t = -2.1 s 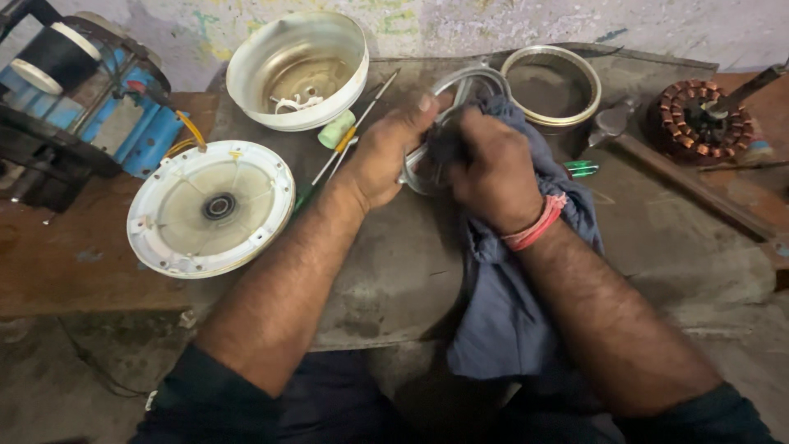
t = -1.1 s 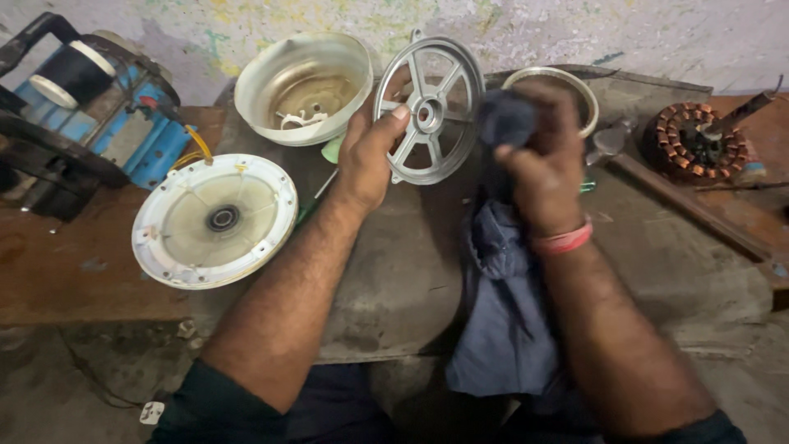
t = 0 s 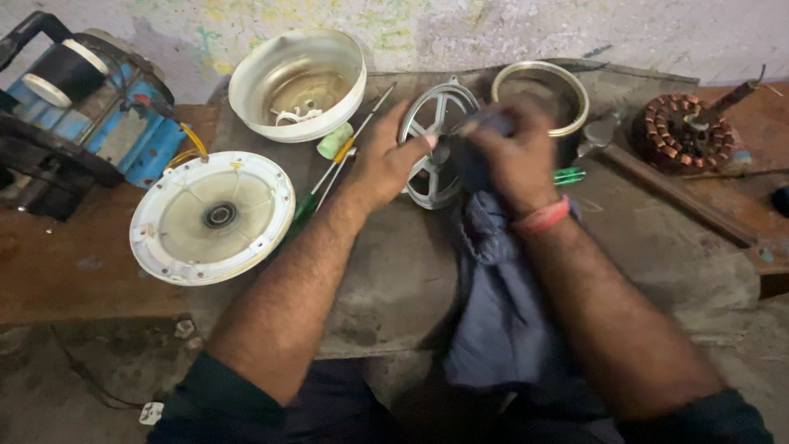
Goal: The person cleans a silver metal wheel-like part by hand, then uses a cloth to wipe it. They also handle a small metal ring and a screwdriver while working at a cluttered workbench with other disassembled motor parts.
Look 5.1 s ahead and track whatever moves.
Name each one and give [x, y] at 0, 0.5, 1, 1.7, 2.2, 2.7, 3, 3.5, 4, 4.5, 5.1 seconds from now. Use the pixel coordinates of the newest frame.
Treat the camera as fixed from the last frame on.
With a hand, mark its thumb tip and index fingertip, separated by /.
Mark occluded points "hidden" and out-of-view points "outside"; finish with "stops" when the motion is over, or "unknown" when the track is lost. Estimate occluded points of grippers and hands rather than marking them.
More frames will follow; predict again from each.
silver spoked metal wheel: [440, 146] [437, 153] [435, 139] [431, 150] [429, 153] [429, 155] [436, 154] [436, 154] [430, 143] [430, 140] [419, 140]
blue-grey cloth: [499, 271] [498, 268] [502, 264] [658, 303] [614, 314] [666, 218] stops
folded piece of sandpaper: hidden hidden hidden [487, 127] [487, 127] [479, 126] [461, 130] [478, 133] [477, 155] [468, 142] [470, 149]
left hand: [432, 138]/[432, 104] [421, 154]/[433, 90] [414, 148]/[424, 87] [398, 127]/[393, 101] [409, 145]/[387, 120] [416, 133]/[407, 112] [454, 151]/[437, 92] [469, 151]/[453, 128] [473, 196]/[460, 182] [474, 183]/[465, 167] [469, 189]/[452, 173]
right hand: [463, 127]/[475, 108] [460, 122]/[454, 94] [452, 150]/[460, 95] [725, 141]/outside [637, 136]/[659, 132] [488, 128]/[491, 117] [494, 150]/[491, 132] [489, 145]/[490, 127] [478, 158]/[494, 151] [478, 152]/[474, 139] [482, 150]/[476, 141]

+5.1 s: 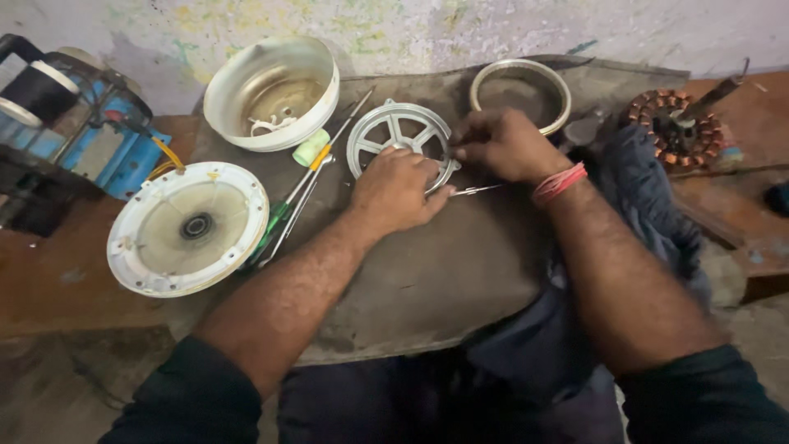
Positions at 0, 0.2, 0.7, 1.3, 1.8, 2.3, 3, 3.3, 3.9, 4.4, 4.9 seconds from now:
silver spoked metal wheel: [399, 146] [413, 154] [430, 159] [393, 194] [426, 189] [425, 190] [415, 187] stops
folded piece of sandpaper: [452, 152] [462, 147] [474, 163] [488, 182] [508, 166] [482, 157] [460, 178] [456, 176] hidden hidden hidden
green-handled flat screwdriver: [478, 190] [478, 190] [478, 190] [477, 201] hidden hidden [549, 173] stops
left hand: [451, 192]/[435, 177] [440, 147]/[425, 135] [472, 204]/[437, 117] [445, 237]/[386, 158] [488, 206]/[422, 144] [483, 215]/[432, 139] [478, 211]/[426, 136] stops
right hand: [465, 153]/[460, 144] [469, 148]/[464, 139] [488, 155]/[484, 145] [500, 205]/[493, 182] [499, 153]/[492, 131] [474, 166]/[479, 155] [466, 173]/[469, 159] [462, 170]/[471, 160] [467, 173]/[475, 163] [461, 168]/[475, 162] [467, 174]/[477, 166]

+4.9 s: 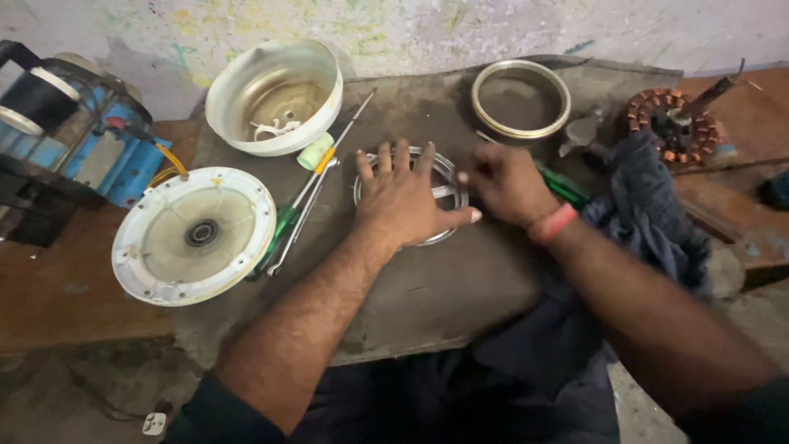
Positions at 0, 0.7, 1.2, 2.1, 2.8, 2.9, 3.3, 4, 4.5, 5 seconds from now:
folded piece of sandpaper: hidden hidden hidden [456, 168] [476, 175] [496, 186] [506, 176] [464, 171] hidden hidden
left hand: [479, 218]/[426, 140] [478, 220]/[429, 142] [476, 223]/[427, 144] [473, 226]/[431, 146] [476, 228]/[436, 146] [478, 232]/[442, 146] [460, 231]/[432, 135] [462, 235]/[422, 141] [460, 233]/[419, 133] [460, 232]/[418, 129]
right hand: [467, 178]/[477, 170] [464, 178]/[475, 172] [459, 175]/[475, 169] [462, 171]/[478, 164] [481, 171]/[490, 160] [484, 160]/[487, 143] [496, 152]/[492, 151] [462, 171]/[475, 165] [460, 180]/[467, 171] [451, 168]/[468, 162]

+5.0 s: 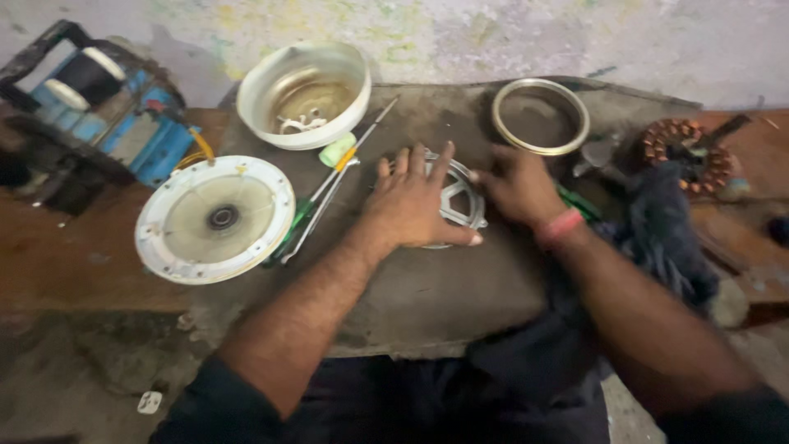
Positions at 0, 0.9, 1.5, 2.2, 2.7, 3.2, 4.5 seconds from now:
right hand: [471, 181]/[487, 177] [467, 175]/[485, 171] [450, 159]/[465, 153] [479, 188]/[496, 186] [484, 190]/[500, 189] [482, 189]/[492, 187] [457, 161]/[472, 155]

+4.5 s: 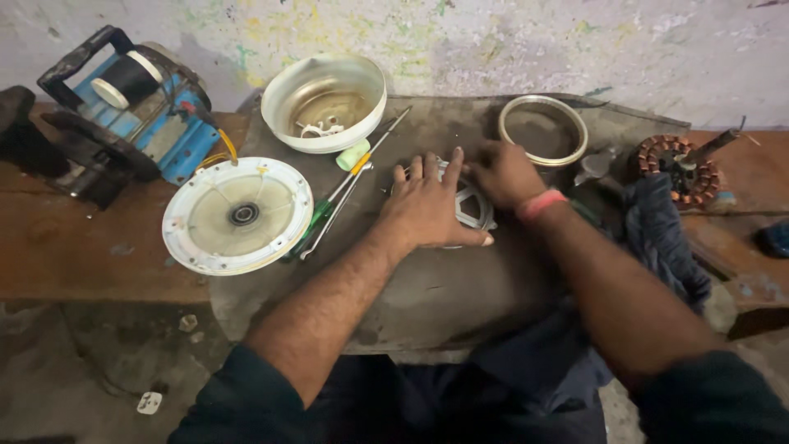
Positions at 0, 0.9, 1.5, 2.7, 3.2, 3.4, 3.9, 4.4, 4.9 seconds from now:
silver spoked metal wheel: [457, 203] [450, 204] [451, 206] [452, 206] [452, 205] [443, 217] [447, 211] [451, 212] [453, 211]
left hand: [485, 243]/[452, 148] [495, 232]/[446, 152] [491, 237]/[447, 156] [496, 236]/[447, 153] [491, 235]/[446, 155] [492, 209]/[468, 137] [476, 247]/[453, 166] stops
right hand: [464, 169]/[478, 164] [490, 172]/[496, 167] [470, 172]/[483, 164] [474, 172]/[487, 167] [466, 164]/[477, 156] [480, 192]/[485, 180] [484, 201]/[500, 197] [478, 198]/[491, 189] [484, 197]/[496, 191]

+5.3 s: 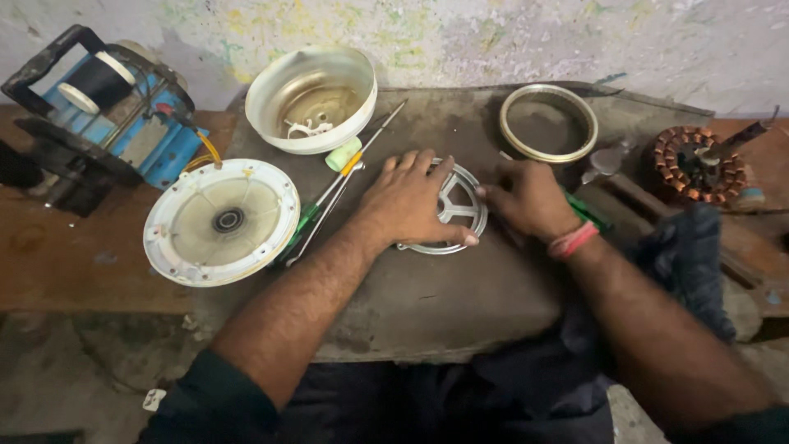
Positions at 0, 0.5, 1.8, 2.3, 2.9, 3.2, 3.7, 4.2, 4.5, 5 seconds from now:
silver spoked metal wheel: [444, 207] [445, 208] [446, 208] [447, 210] [445, 208] [445, 206] [452, 212] [461, 205] stops
folded piece of sandpaper: hidden hidden [477, 193] [485, 194] [499, 149] [476, 155] [442, 164] [430, 167] [429, 170] [438, 174]
left hand: [469, 245]/[444, 159] [473, 244]/[446, 157] [475, 245]/[446, 157] [474, 245]/[445, 158] [491, 158]/[481, 149] [421, 156]/[420, 136] [437, 173]/[428, 171] [440, 186]/[423, 169] [433, 179]/[419, 168] [443, 174]/[428, 170]
right hand: [481, 192]/[487, 182] [472, 181]/[484, 174] [472, 178]/[484, 175] [472, 169]/[485, 163] [509, 153]/[514, 142] [481, 195]/[496, 180] [481, 187]/[495, 179] [443, 230]/[460, 158] [445, 226]/[463, 154] [449, 232]/[462, 160]

